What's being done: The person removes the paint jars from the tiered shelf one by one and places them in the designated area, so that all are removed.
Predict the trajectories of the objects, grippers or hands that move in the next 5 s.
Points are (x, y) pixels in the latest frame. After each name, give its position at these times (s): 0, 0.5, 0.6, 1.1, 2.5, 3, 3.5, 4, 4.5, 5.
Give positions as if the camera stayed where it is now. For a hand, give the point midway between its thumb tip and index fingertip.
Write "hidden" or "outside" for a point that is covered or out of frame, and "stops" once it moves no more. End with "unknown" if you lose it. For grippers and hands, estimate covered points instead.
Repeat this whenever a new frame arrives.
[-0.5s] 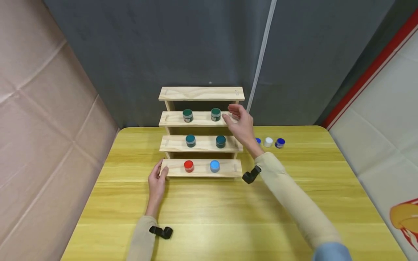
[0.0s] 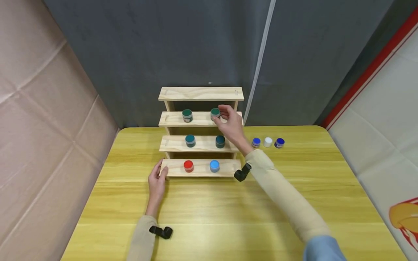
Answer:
green-lidded paint jar: (215, 115) (218, 114) (221, 113) (243, 112) (265, 138) (263, 146) (262, 151) stops
right hand: (216, 111) (218, 111) (221, 110) (244, 110) (266, 137) (264, 145) (262, 150) (261, 153) (261, 153) (265, 143)

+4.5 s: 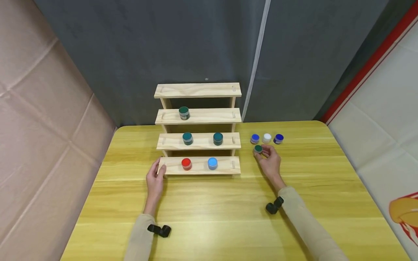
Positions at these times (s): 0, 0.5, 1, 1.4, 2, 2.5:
right hand: (260, 150) (264, 140) (260, 128) (254, 119) (234, 110) (216, 107)

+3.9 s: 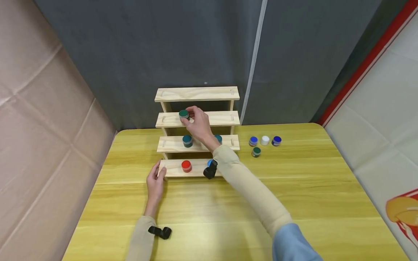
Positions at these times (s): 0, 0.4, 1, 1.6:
green-lidded paint jar: (184, 116) (189, 116) (206, 113) (226, 113)
right hand: (183, 114) (188, 113) (205, 111) (225, 110)

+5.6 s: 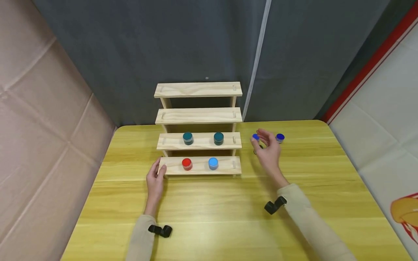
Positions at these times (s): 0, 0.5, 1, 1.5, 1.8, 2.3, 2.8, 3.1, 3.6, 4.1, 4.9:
dark teal paint jar: (219, 138) (219, 138) (219, 138) (219, 138) (222, 138) (242, 134) (265, 134) (273, 134) (286, 137) (288, 141) (284, 149)
right hand: (256, 135) (235, 134) (222, 137) (218, 137) (222, 136) (242, 133) (265, 133) (275, 133) (289, 135) (290, 140) (287, 147)

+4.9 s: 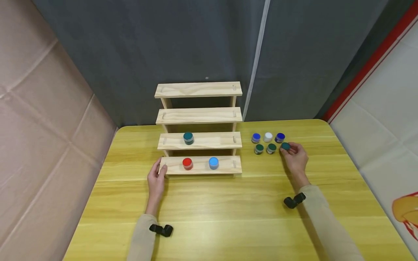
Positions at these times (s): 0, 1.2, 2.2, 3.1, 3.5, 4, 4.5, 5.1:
teal paint jar: (189, 138) (189, 138) (189, 138) (189, 138) (188, 138) (192, 138) (204, 138) (222, 137)
right hand: (287, 147) (273, 124) (221, 117) (189, 133) (185, 137) (189, 137) (202, 137) (221, 136)

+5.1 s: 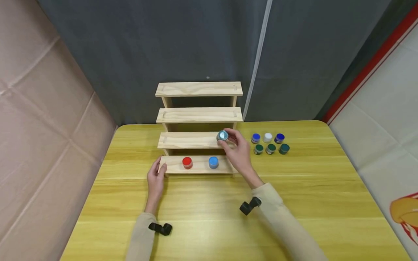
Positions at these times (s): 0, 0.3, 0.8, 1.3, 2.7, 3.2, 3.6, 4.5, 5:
teal paint jar: (222, 137) (230, 137) (243, 136) (256, 139) (263, 163) stops
right hand: (221, 136) (230, 136) (243, 135) (257, 139) (264, 162) (264, 162) (263, 155) (229, 157) (213, 163)

